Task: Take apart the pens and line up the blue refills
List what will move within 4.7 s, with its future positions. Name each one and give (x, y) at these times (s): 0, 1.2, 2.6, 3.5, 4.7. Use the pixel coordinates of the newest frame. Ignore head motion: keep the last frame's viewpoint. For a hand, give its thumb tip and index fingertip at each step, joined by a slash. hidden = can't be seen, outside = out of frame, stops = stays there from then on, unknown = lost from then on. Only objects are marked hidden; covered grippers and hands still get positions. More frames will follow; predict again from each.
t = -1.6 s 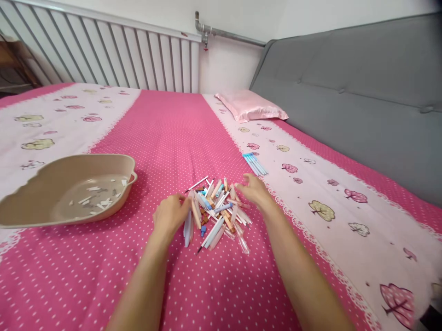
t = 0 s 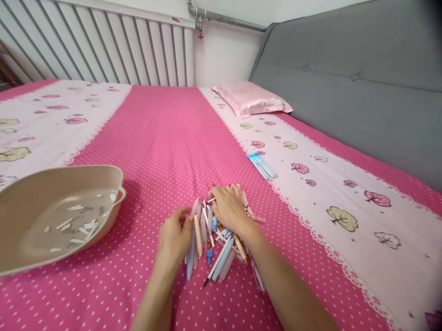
light blue pen barrel: (190, 260) (195, 249) (217, 218) (219, 220) (208, 225)
white pen refill: hidden hidden (257, 178) (238, 180) (203, 200)
pale gray-blue pen: hidden (197, 225) (189, 200) stops
pile of pastel pens and parts: (221, 234) (231, 233) stops
left hand: (191, 215)/(191, 209) (197, 232)/(194, 222) (224, 217)/(220, 211) (226, 220)/(222, 212) (209, 209)/(210, 203)
right hand: (217, 201)/(211, 199) (254, 190)/(252, 195) (243, 183)/(226, 191) (233, 191)/(243, 151) (242, 186)/(233, 165)

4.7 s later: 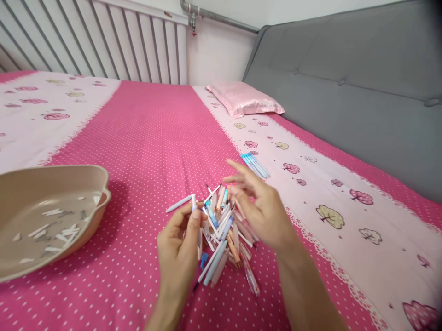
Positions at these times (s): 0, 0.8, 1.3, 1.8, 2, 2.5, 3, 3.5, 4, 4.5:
light blue pen barrel: (198, 230) (189, 228) (194, 228) (203, 219) (207, 218) stops
white pen refill: (194, 202) (186, 202) (194, 201) (208, 205) (212, 205) (214, 204) hidden hidden hidden hidden
blue gradient pen top section: (225, 198) (224, 197) (221, 194) (228, 184) (227, 184) (222, 186) (216, 192) stops
left hand: (201, 212)/(201, 205) (190, 208)/(197, 203) (194, 212)/(204, 205) (207, 216)/(215, 214) (210, 218)/(218, 219) (211, 218)/(218, 219) (211, 216)/(219, 232) (211, 216)/(219, 221) stops
right hand: (235, 188)/(226, 166) (225, 200)/(223, 194) (224, 203)/(224, 187) (223, 190)/(221, 187) (223, 190)/(223, 188) (217, 196)/(217, 193) (213, 203)/(208, 197) (211, 206)/(205, 198) (212, 207)/(204, 200) (214, 209)/(203, 199)

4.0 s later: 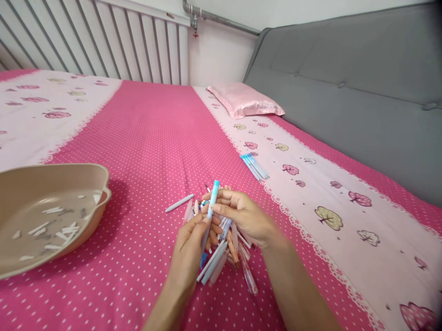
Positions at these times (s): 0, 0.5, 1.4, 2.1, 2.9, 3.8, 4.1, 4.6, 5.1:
light blue pen barrel: (209, 219) (209, 219) (215, 221) (213, 217) (207, 214) (212, 220) (211, 220) (216, 222) (180, 213)
blue gradient pen top section: (214, 193) (214, 193) (214, 194) (211, 192) (205, 190) (210, 196) (210, 196) (216, 195) (173, 187)
left hand: (213, 218)/(220, 222) (213, 216)/(220, 223) (225, 222)/(222, 225) (221, 218)/(222, 217) (217, 215)/(217, 213) (226, 223)/(219, 225) (225, 224)/(214, 228) (223, 219)/(233, 232) (190, 207)/(189, 208)
right hand: (212, 206)/(204, 200) (213, 209)/(203, 199) (209, 212)/(212, 197) (218, 195)/(205, 191) (224, 190)/(215, 185) (209, 213)/(206, 198) (204, 214)/(205, 201) (215, 210)/(209, 198) (214, 200)/(211, 189)

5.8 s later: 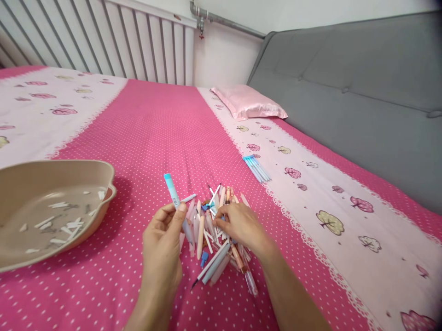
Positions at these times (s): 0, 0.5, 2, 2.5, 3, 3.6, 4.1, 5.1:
light blue pen barrel: (180, 209) (182, 210) (218, 214) (219, 215) (223, 217) (225, 215) (249, 229) (253, 239)
blue gradient pen top section: (171, 187) (174, 187) (230, 204) (231, 204) (233, 204) (228, 196) (248, 206) (250, 217)
small blue pen end cap: (205, 207) (205, 207) (248, 191) (244, 195) (243, 192) (233, 181) (252, 191) (253, 203)
left hand: (191, 204)/(183, 206) (190, 203)/(185, 206) (220, 221)/(217, 214) (223, 222)/(220, 215) (226, 223)/(223, 216) (234, 224)/(226, 211) (263, 238)/(250, 221) (261, 239)/(234, 198)
right hand: (216, 219)/(216, 222) (212, 209)/(205, 203) (247, 197)/(244, 185) (250, 197)/(240, 187) (250, 195)/(242, 183) (242, 229)/(235, 215) (254, 269)/(254, 243) (255, 266)/(248, 254)

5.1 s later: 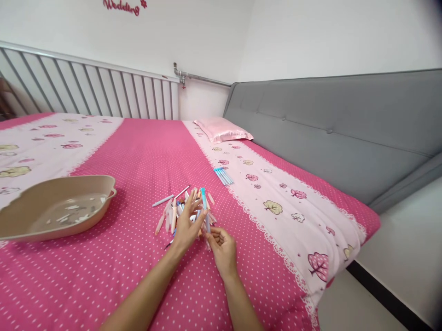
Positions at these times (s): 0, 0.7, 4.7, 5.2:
light blue pen barrel: (207, 215) (204, 218) (227, 173) (228, 172)
blue gradient pen top section: (204, 201) (201, 201) (224, 169) (224, 169)
small blue pen end cap: (203, 191) (200, 192) (220, 165) (221, 165)
right hand: (208, 233)/(207, 229) (206, 233)/(206, 231) (235, 180)/(235, 180) (237, 178)/(236, 180)

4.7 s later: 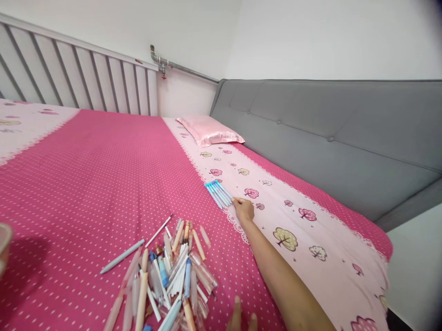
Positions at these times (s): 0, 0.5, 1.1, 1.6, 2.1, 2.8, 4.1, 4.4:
pale gray-blue pen: (122, 257) (122, 257) (122, 257) (122, 257) (122, 257) (130, 255) (150, 272) (155, 273)
pile of pastel pens and parts: (166, 280) (166, 280) (166, 280) (166, 280) (166, 280) (166, 280) (186, 281) (186, 285)
right hand: (234, 199)/(233, 198) (237, 198)/(234, 198) (263, 225)/(266, 218) (288, 260)/(294, 247) (298, 272)/(304, 258) unknown

